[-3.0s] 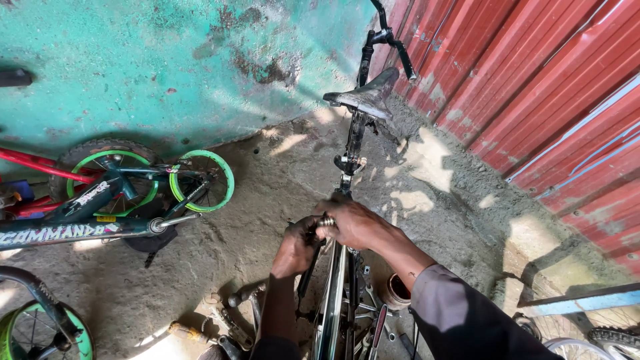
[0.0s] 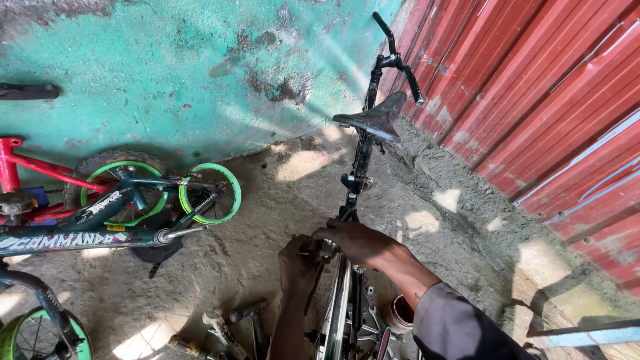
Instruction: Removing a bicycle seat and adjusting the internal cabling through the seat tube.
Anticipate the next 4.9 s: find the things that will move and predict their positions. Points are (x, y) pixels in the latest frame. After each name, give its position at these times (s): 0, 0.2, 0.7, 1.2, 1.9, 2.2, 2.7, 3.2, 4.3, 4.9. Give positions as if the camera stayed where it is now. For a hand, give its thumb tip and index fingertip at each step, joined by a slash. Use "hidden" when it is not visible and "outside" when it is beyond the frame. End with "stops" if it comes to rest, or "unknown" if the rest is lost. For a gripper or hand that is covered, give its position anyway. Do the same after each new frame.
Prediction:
left hand: (319, 254)/(317, 248) (318, 246)/(320, 242) (333, 258)/(321, 238) (324, 257)/(321, 242) (325, 260)/(321, 238) (317, 256)/(314, 247) (329, 255)/(320, 241) (331, 260)/(324, 245) (323, 259)/(326, 243) (319, 263)/(322, 238)
right hand: (354, 241)/(316, 238) (322, 248)/(321, 240) (327, 235)/(339, 252) (324, 253)/(310, 233) (313, 242)/(332, 231) (314, 228)/(342, 252) (325, 241)/(333, 256) (335, 248)/(321, 242) (333, 256)/(312, 248) (322, 241)/(306, 235)

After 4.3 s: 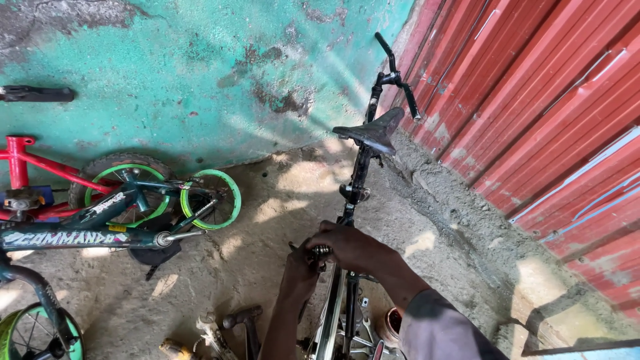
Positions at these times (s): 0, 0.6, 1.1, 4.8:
right hand: (329, 259)/(309, 249) (318, 243)/(303, 237) (332, 246)/(325, 244) (330, 240)/(334, 245)

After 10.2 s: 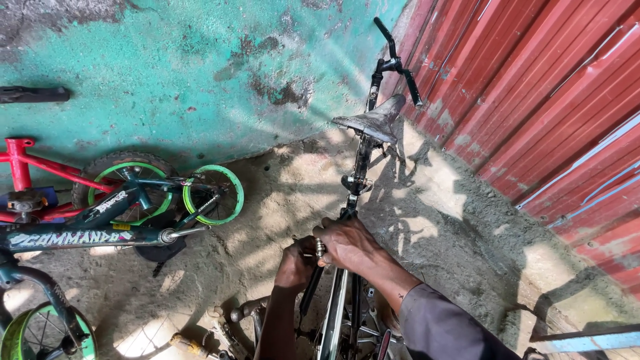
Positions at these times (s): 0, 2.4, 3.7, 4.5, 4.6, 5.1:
left hand: (316, 257)/(322, 245) (331, 262)/(328, 242) (324, 273)/(324, 247) (341, 260)/(340, 260) (346, 266)/(344, 264) (318, 272)/(304, 256)
right hand: (337, 242)/(340, 227) (322, 243)/(337, 245) (321, 253)/(340, 247) (313, 247)/(321, 233) (313, 243)/(321, 231) (326, 231)/(339, 248)

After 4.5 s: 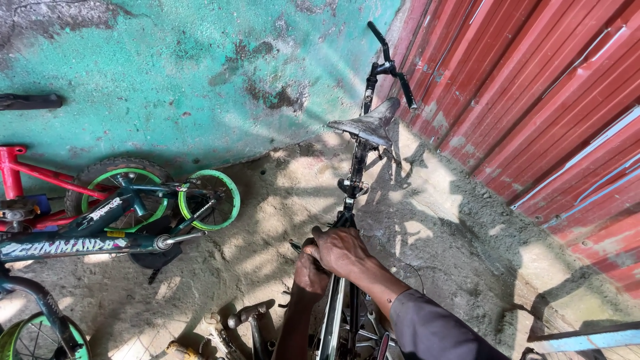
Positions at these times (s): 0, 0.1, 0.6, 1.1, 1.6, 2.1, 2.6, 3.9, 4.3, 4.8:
black V-brake arm: (296, 245) (297, 247) (299, 245) (300, 248) (311, 242) (311, 242) (325, 234) (331, 231) (332, 233) (317, 247)
black V-brake arm: hidden hidden hidden hidden hidden (369, 260) (363, 254) (361, 244) (360, 243) (371, 256)
left hand: (339, 263)/(338, 263) (344, 269)/(341, 267) (316, 275)/(301, 259) (326, 267)/(340, 240) (347, 225)/(339, 215) (295, 245)/(304, 251) (308, 230)/(323, 252) (311, 227)/(322, 249) (323, 229)/(323, 244) (293, 244)/(301, 257)
right hand: (311, 250)/(318, 236) (311, 247)/(319, 234) (323, 234)/(337, 251) (319, 236)/(333, 228) (359, 221)/(361, 231) (388, 257)/(376, 267) (381, 246)/(367, 260) (370, 236)/(357, 250) (368, 240)/(353, 245) (383, 254)/(364, 269)

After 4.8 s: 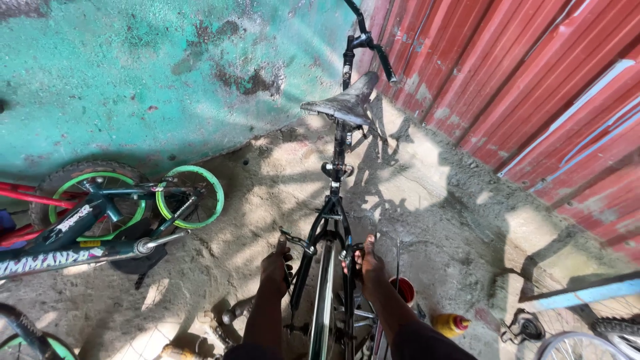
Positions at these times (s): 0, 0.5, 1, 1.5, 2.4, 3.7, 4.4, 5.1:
folding hex key multi-tool: hidden (284, 268) (335, 260) (385, 275) hidden hidden hidden hidden
thin black brake cable: (398, 262) (398, 262) (398, 262) (398, 262) (398, 262) (413, 214) (430, 213) (433, 216)
black V-brake arm: (353, 249) (380, 276) stops
left hand: (279, 239)/(290, 251) (260, 234)/(279, 239) (324, 228)/(325, 226) (351, 246)/(348, 245) (351, 258)/(329, 245) (386, 257)/(401, 278) (393, 268)/(408, 285) (399, 263)/(412, 283)
right hand: (373, 238)/(355, 256) (369, 265)/(366, 270) (344, 267)/(331, 257) (388, 260)/(376, 265) outside (420, 248)/(426, 247) (420, 256)/(420, 260) (411, 261)/(413, 264)

